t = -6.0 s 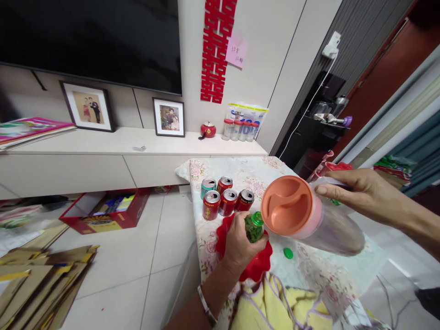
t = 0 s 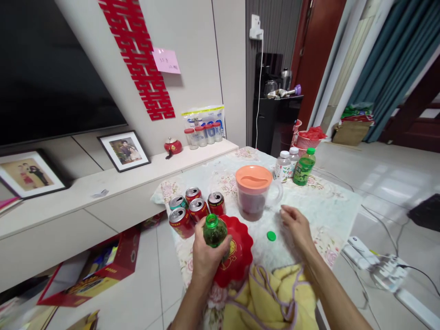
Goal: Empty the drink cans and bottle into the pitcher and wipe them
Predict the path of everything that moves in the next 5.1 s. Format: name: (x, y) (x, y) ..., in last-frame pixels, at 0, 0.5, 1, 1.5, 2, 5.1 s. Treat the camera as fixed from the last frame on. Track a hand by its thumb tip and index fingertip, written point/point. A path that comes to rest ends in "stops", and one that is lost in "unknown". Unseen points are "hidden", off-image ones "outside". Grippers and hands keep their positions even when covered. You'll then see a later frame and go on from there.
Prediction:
green bottle cap: (272, 236) (269, 235) (229, 219) (208, 221) stops
right hand: (280, 209)/(280, 206) (266, 237)/(265, 232) (228, 223)/(223, 213) (211, 223)/(200, 223) (206, 223)/(203, 222) (210, 230)/(199, 209)

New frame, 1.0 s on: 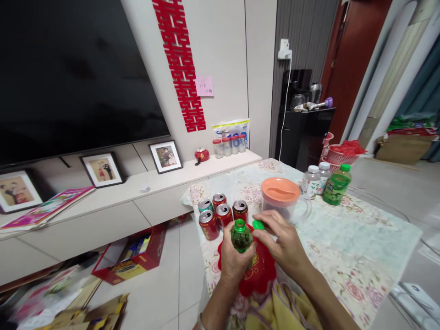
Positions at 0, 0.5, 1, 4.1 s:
green bottle cap: (258, 225) (238, 224) stops
right hand: (256, 229)/(252, 219) (240, 227)/(230, 226) (235, 227)/(232, 226) (239, 234)/(229, 213)

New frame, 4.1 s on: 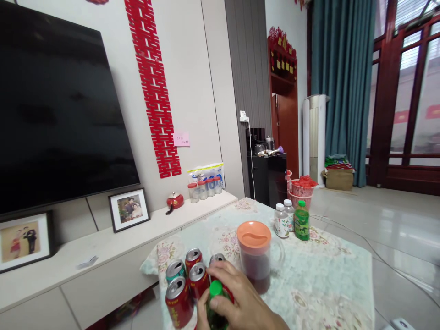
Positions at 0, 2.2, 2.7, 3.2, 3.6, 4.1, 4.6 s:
right hand: (216, 302)/(205, 275) (211, 299)/(210, 291) (218, 297)/(211, 294) (220, 300)/(215, 282) (246, 304)/(239, 291) (219, 294)/(206, 284) (218, 295)/(211, 285)

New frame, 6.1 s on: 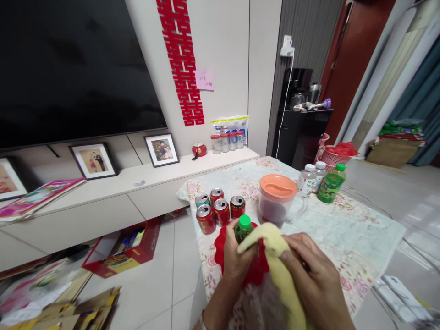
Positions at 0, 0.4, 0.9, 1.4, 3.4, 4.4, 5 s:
yellow cloth with purple trim: (280, 270) (260, 274) (262, 258) (258, 256) hidden (250, 259) (247, 248)
right hand: (279, 250)/(271, 246) (232, 223)/(230, 219) (242, 205)/(238, 218) (253, 215)/(244, 224) unknown

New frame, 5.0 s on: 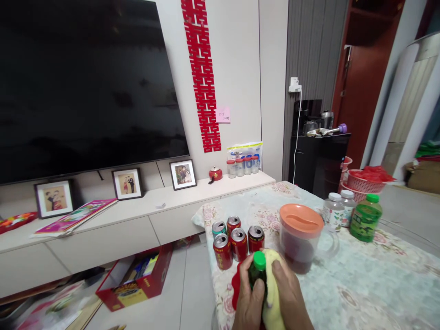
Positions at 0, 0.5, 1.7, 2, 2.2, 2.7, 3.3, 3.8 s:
yellow cloth with purple trim: (272, 291) (274, 312) (273, 309) (278, 301) (275, 296) (275, 304) (276, 305) (276, 297)
left hand: (257, 276)/(253, 257) (261, 280)/(255, 257) (266, 281)/(256, 255) (270, 281)/(255, 256) (266, 280)/(251, 256) (265, 277)/(254, 254) (271, 279)/(257, 257) (270, 283)/(256, 253)
right hand: (272, 260)/(262, 256) (270, 264)/(266, 269) (270, 264)/(266, 268) (281, 273)/(273, 267) (278, 274)/(271, 258) (274, 258)/(266, 262) (277, 268)/(269, 267) (279, 262)/(270, 255)

